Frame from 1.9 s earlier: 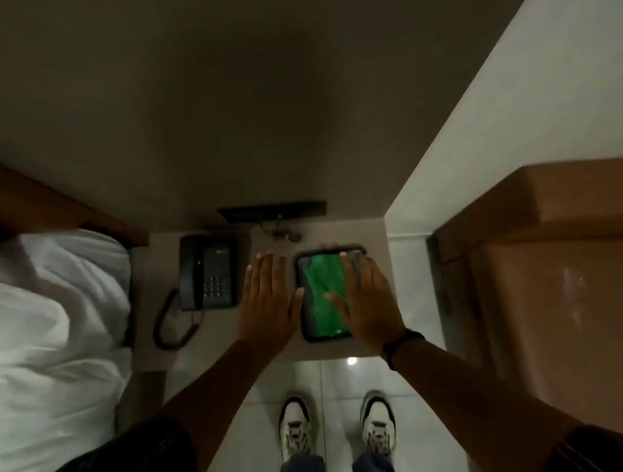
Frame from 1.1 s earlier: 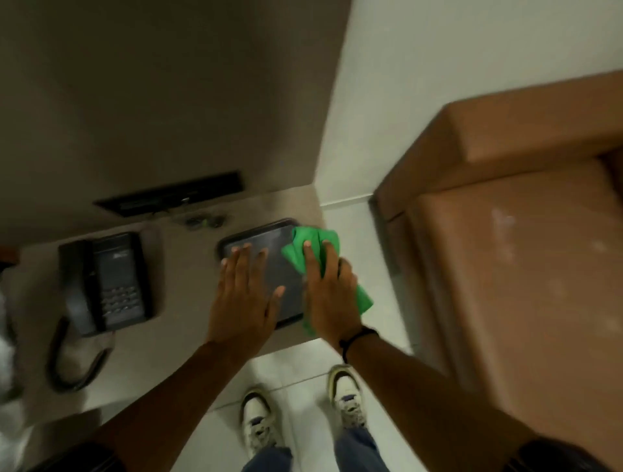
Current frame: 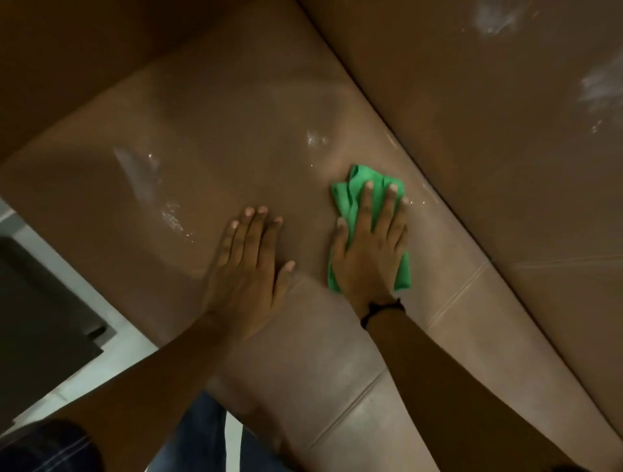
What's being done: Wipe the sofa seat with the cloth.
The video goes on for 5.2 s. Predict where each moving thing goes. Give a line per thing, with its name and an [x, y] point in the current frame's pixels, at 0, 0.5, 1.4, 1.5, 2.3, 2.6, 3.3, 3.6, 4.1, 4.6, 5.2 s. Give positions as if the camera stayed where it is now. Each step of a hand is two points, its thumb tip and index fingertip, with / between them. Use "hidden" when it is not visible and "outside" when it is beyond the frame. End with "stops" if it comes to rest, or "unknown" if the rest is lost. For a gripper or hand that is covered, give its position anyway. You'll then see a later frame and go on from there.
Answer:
green cloth: [370, 224] [401, 215] [394, 173] [381, 149] [353, 152] [265, 149] [156, 120] [194, 180] [204, 219] [287, 207] [240, 241]
left hand: [284, 256]/[266, 213] [281, 255]/[268, 207] [285, 256]/[272, 207] [286, 257]/[272, 208] [165, 190]/[117, 149] [126, 197]/[83, 152] [126, 207]/[69, 157] [107, 202]/[60, 157] [91, 203]/[61, 158] [169, 257]/[130, 209] [162, 259]/[128, 213]
right hand: [339, 222]/[368, 188] [371, 212]/[390, 180] [366, 165]/[374, 131] [354, 146]/[362, 114] [323, 150]/[330, 115] [249, 163]/[242, 126] [127, 125]/[121, 87] [167, 182]/[140, 148] [177, 241]/[156, 199] [246, 210]/[251, 168] [219, 276]/[208, 236]

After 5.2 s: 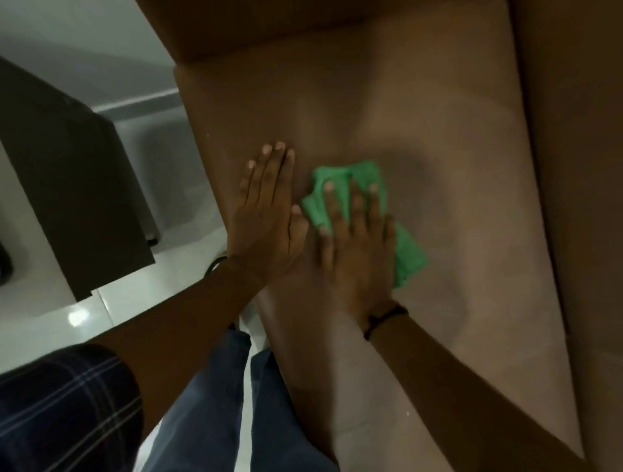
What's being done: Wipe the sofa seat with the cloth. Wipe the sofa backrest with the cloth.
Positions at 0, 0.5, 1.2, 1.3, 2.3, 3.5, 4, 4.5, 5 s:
green cloth: [362, 221] [359, 254] [524, 270] [520, 249] [483, 91] outside outside outside outside
left hand: [292, 208]/[282, 154] [303, 198]/[293, 143] [412, 126]/[423, 68] [409, 126]/[419, 68] [424, 115]/[416, 59] [492, 148]/[494, 95] [497, 147]/[491, 96] stops
right hand: [328, 244]/[337, 204] [318, 262]/[331, 223] [488, 254]/[519, 226] [495, 236]/[528, 214] [452, 97]/[455, 63] outside outside outside outside

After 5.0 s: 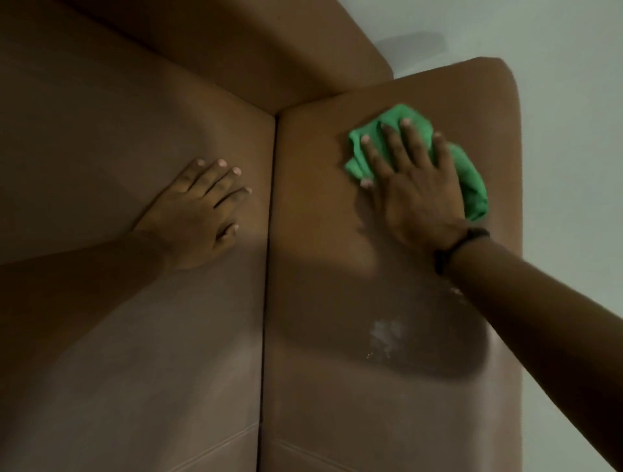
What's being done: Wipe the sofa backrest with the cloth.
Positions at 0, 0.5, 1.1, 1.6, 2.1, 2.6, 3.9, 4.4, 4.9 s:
green cloth: [414, 162] [386, 151] [385, 262] [400, 277] [375, 295] [313, 319] [460, 286] [434, 229] [361, 242]
left hand: [236, 221]/[243, 178] [235, 221]/[243, 179] [231, 256]/[232, 207] [227, 277]/[229, 226] [224, 281]/[226, 230] [223, 281]/[226, 230] [228, 281]/[230, 230] [225, 278]/[229, 229] [223, 277]/[227, 229]
right hand: [365, 173]/[370, 132] [339, 170]/[343, 127] [342, 284]/[337, 242] [356, 290]/[354, 247] [331, 311]/[329, 265] [290, 347]/[277, 308] [420, 294]/[425, 247] [382, 262]/[381, 218] [323, 255]/[330, 214]

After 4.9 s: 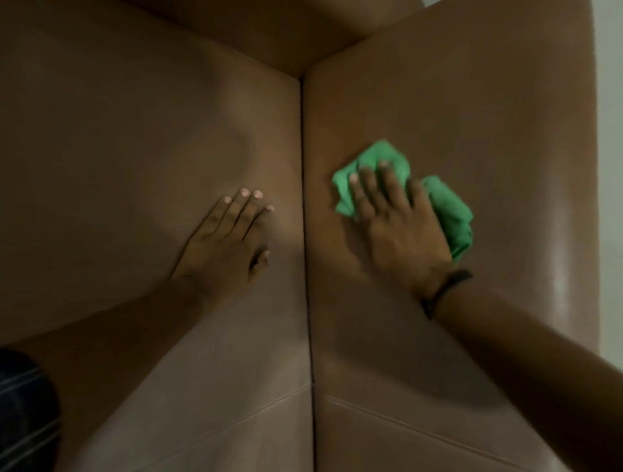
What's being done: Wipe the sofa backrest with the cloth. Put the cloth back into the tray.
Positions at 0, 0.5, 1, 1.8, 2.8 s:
green cloth: [401, 197] [289, 262] [251, 243] [229, 114] hidden
left hand: [264, 245]/[263, 199] [203, 138]/[198, 83] [196, 130]/[195, 76] [166, 138]/[170, 85] unknown
right hand: [361, 215]/[365, 172] [262, 247]/[279, 218] [212, 248]/[226, 210] [198, 94]/[226, 67] unknown

